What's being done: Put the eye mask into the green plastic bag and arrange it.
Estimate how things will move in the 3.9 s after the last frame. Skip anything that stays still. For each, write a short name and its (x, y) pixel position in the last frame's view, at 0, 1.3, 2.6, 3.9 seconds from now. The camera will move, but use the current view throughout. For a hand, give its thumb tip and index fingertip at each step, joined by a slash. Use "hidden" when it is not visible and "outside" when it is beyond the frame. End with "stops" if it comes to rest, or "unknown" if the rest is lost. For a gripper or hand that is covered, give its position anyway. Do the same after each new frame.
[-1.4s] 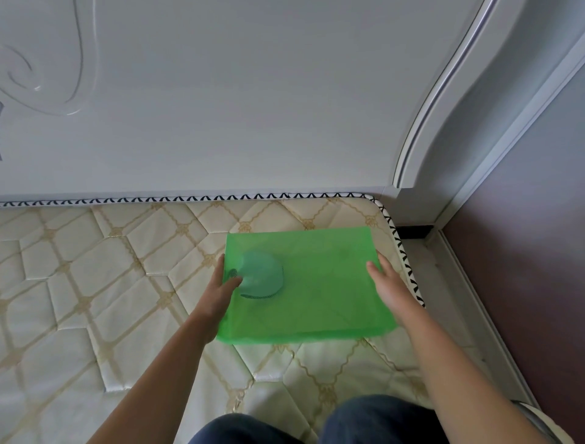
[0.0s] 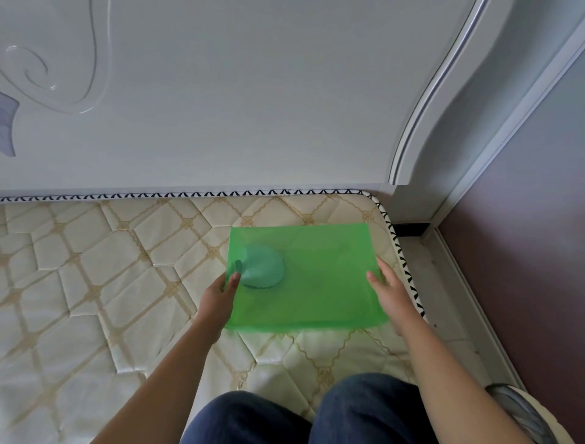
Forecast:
green plastic bag with eye mask inside: (304, 276) (322, 236) (326, 210) (326, 211)
left hand: (235, 271)/(238, 273) (255, 243)/(266, 253) (269, 212)/(270, 221) (269, 212)/(266, 219)
right hand: (365, 271)/(373, 251) (375, 246)/(386, 225) (377, 214)/(387, 204) (379, 213)/(389, 218)

